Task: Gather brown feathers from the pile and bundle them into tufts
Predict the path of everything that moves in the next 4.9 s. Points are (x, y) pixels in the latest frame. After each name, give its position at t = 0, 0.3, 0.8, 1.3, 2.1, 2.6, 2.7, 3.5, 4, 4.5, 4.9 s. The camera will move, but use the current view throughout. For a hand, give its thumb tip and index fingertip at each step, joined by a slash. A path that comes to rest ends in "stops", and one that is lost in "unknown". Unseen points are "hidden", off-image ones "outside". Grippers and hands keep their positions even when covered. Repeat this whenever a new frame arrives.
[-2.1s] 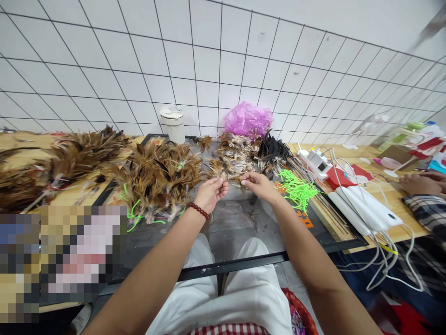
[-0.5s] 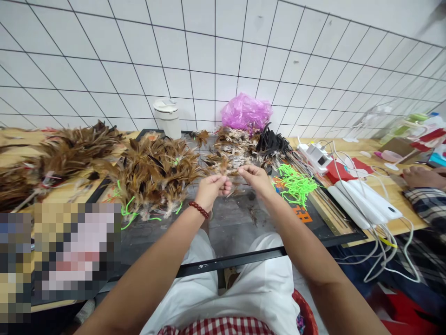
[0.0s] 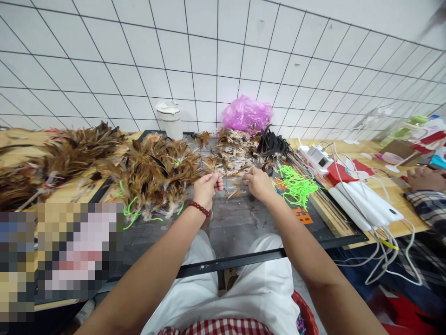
small brown feather tuft: (211, 167) (223, 170) (227, 170) (229, 172) (209, 166) (216, 168) (219, 169) (224, 172) (222, 171) (213, 164) (223, 168)
left hand: (221, 173)/(221, 176) (226, 175)/(227, 178) (230, 180)/(231, 182) (235, 182)/(235, 186) (217, 169)/(216, 171) (222, 173)/(221, 175) (225, 175)/(223, 177) (228, 180)/(228, 181) (232, 180)/(229, 184) (222, 173)/(221, 177) (229, 181)/(228, 184)
right hand: (248, 182)/(243, 180) (242, 172)/(244, 175) (230, 178)/(233, 180) (231, 178)/(235, 183) (227, 193)/(231, 190) (236, 182)/(234, 184) (237, 182)/(234, 183) (237, 177)/(235, 180) (237, 177)/(233, 176) (237, 182)/(235, 183) (237, 181)/(236, 181)

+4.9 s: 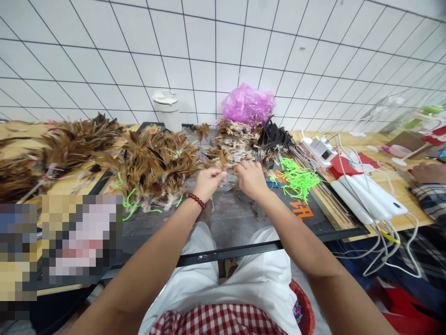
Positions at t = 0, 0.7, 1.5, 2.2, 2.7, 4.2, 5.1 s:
small brown feather tuft: (222, 160) (222, 164) (214, 159) (224, 165) (210, 156) (224, 163) (219, 160)
left hand: (229, 173)/(227, 176) (230, 174)/(229, 177) (224, 169)/(224, 172) (231, 175)/(232, 177) (222, 164)/(222, 166) (232, 174)/(232, 176) (227, 170)/(226, 173)

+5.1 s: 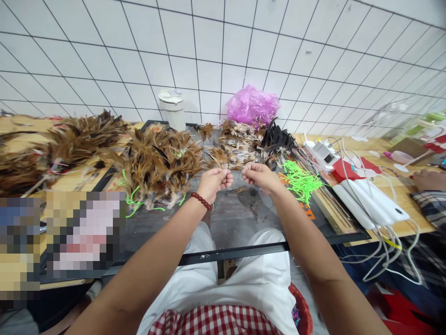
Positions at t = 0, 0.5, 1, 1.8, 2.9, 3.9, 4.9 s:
small brown feather tuft: (223, 160) (232, 164) (215, 157) (231, 166) (242, 170) (207, 154) (219, 158)
left hand: (231, 170)/(230, 173) (238, 177)/(237, 180) (225, 167)/(225, 169) (239, 179)/(234, 183) (244, 183)/(242, 188) (215, 161)/(216, 165) (228, 168)/(228, 171)
right hand: (241, 173)/(244, 176) (237, 171)/(240, 172) (233, 193)/(233, 193) (238, 180)/(237, 181) (235, 176)/(238, 179) (234, 168)/(233, 167) (226, 171)/(226, 172)

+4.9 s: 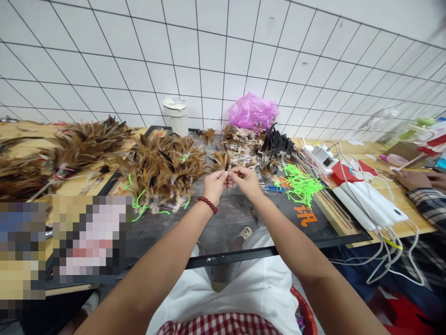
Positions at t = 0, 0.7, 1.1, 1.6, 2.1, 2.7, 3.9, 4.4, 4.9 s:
small brown feather tuft: (223, 162) (224, 161) (222, 160) (222, 161) (239, 167) (230, 162) (202, 156) (209, 156) (215, 158)
left hand: (232, 171)/(231, 175) (230, 171)/(229, 176) (228, 169)/(227, 172) (230, 169)/(228, 174) (242, 181)/(242, 184) (234, 173)/(234, 174) (208, 164)/(211, 168) (215, 164)/(217, 168) (222, 167)/(223, 171)
right hand: (230, 174)/(229, 176) (230, 175)/(227, 174) (238, 168)/(237, 170) (232, 171)/(231, 173) (238, 174)/(242, 179) (231, 181)/(232, 164) (232, 163)/(230, 164) (240, 177)/(238, 175) (236, 172)/(238, 170)

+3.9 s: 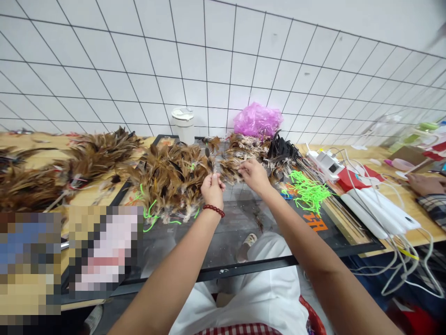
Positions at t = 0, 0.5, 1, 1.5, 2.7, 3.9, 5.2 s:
small brown feather tuft: (210, 165) (218, 165) (224, 167) (237, 171) (234, 171) (246, 174) (221, 164)
left hand: (217, 172)/(219, 176) (224, 173)/(226, 176) (230, 175)/(232, 179) (240, 180)/(239, 185) (238, 179)/(237, 184) (250, 189)/(251, 192) (229, 173)/(229, 177)
right hand: (240, 171)/(238, 172) (248, 185)/(246, 183) (245, 180)/(246, 178) (239, 180)/(240, 178) (244, 175)/(242, 179) (241, 182)/(246, 186) (244, 174)/(244, 176)

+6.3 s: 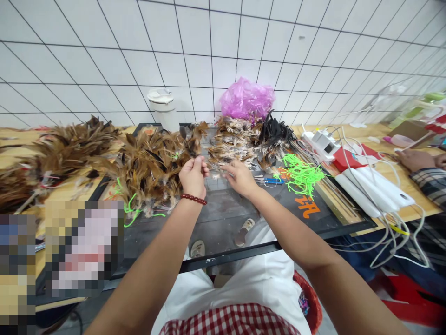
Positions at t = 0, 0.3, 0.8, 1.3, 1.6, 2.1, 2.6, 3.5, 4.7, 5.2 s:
small brown feather tuft: (193, 148) (203, 151) (223, 158) (199, 151) (204, 152) (204, 153) (203, 153) (219, 155) (220, 156) (226, 159)
left hand: (203, 154)/(205, 159) (209, 159)/(210, 162) (224, 171)/(223, 177) (209, 159)/(210, 164) (208, 161)/(211, 164) (209, 161)/(212, 165) (209, 162)/(211, 166) (225, 165)/(225, 168) (226, 165)/(225, 169) (231, 170)/(230, 176)
right hand: (225, 174)/(221, 169) (221, 178)/(219, 179) (225, 172)/(224, 172) (225, 171)/(225, 170) (221, 171)/(222, 172) (239, 173)/(238, 175) (239, 174)/(237, 173) (229, 166)/(231, 169) (235, 164)/(237, 169) (230, 168)/(231, 168)

